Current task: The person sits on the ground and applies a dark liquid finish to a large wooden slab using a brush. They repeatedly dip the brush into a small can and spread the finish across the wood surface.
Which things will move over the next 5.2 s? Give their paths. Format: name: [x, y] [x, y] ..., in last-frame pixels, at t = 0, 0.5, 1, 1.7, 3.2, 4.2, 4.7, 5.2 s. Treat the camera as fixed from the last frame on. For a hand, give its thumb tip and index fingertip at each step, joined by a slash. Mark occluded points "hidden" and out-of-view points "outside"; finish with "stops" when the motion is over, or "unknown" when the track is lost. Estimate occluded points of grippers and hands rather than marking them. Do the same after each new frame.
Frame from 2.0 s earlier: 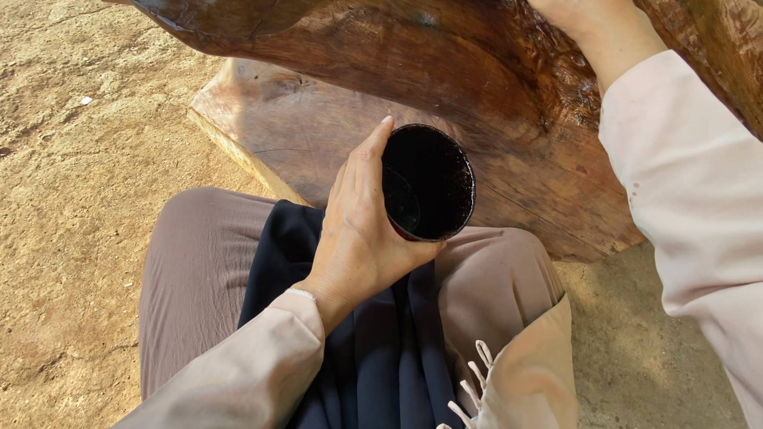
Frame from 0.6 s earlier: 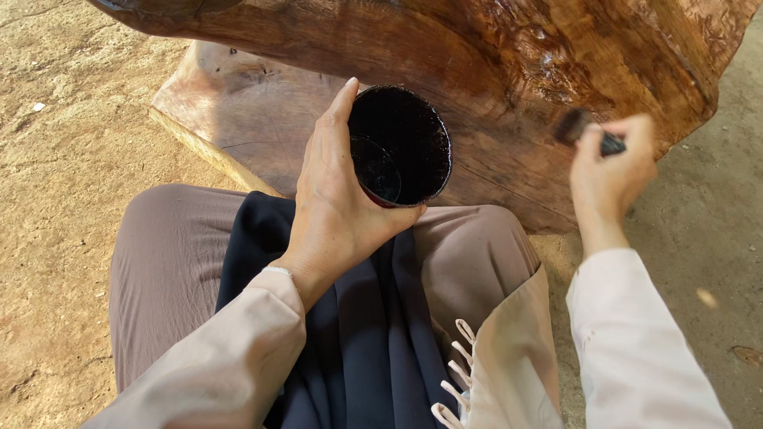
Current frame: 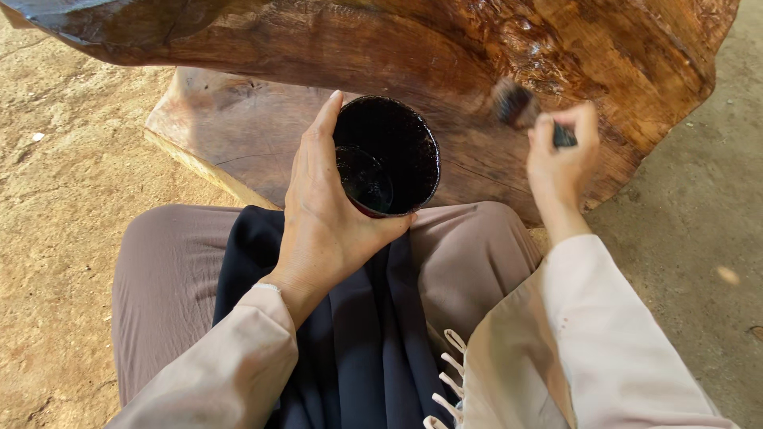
red can of wood finish: [385, 157] [393, 168] [395, 168] [401, 166] [399, 154] [319, 142] [342, 169] [400, 219]
black-handled paintbrush: [533, 117] [531, 113] [583, 139] [556, 104] [656, 188] hidden hidden hidden
left hand: [413, 208]/[335, 89] [420, 220]/[346, 100] [419, 222]/[344, 102] [430, 218]/[356, 97] [426, 208]/[345, 80] [350, 213]/[275, 89] [338, 241]/[339, 116] [393, 283]/[390, 152]
right hand: [547, 115]/[557, 123] [536, 115]/[548, 124] [585, 134]/[596, 136] [555, 106]/[567, 107] [661, 182]/[671, 187] [514, 53]/[514, 61] [603, 120]/[596, 128] unknown

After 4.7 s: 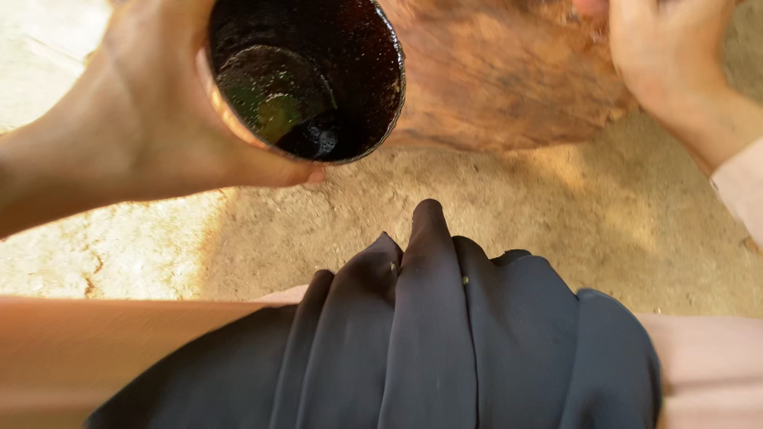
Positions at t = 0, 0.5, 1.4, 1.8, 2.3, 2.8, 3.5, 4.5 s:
red can of wood finish: [304, 76] [384, 143] [376, 133] [378, 142] [372, 138] [363, 126] [338, 117] [414, 100]
black-handled paintbrush: hidden hidden [603, 79] [622, 32] [561, 28] [676, 70] [473, 32] hidden
left hand: [309, 175]/outside [380, 221]/[366, 49] [372, 212]/[357, 48] [368, 218]/[356, 56] [370, 215]/[359, 49] [365, 205]/[341, 33] [339, 189]/[318, 38] [426, 119]/[397, 65]

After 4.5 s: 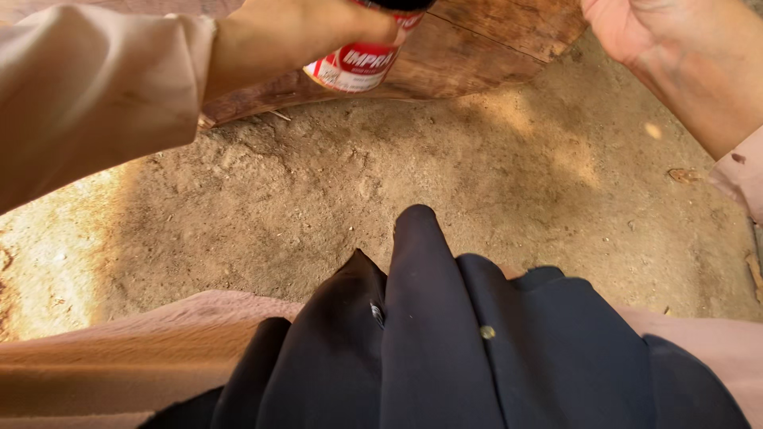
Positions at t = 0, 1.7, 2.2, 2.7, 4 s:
red can of wood finish: [364, 50] [278, 59] [303, 70] [322, 77] [322, 78]
black-handled paintbrush: hidden [530, 35] hidden hidden [533, 76]
left hand: [379, 68]/[341, 14] [291, 121]/outside [310, 141]/outside [327, 153]/outside [326, 152]/[304, 0]

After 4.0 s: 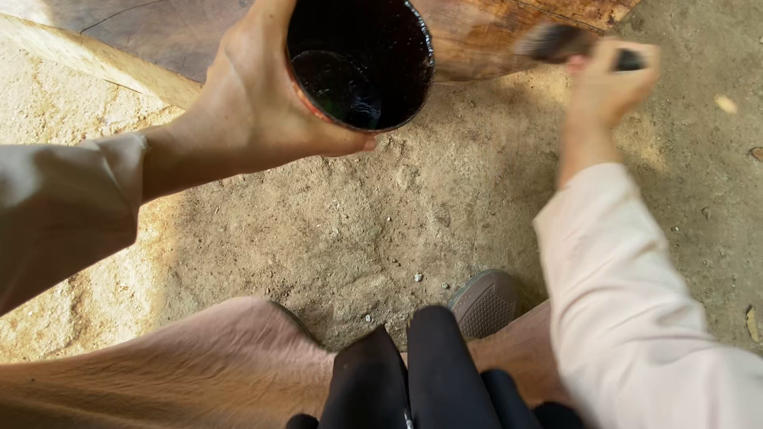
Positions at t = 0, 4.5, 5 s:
red can of wood finish: [359, 64] [269, 45] [248, 38]
left hand: [363, 142]/outside [295, 110]/outside [281, 100]/outside

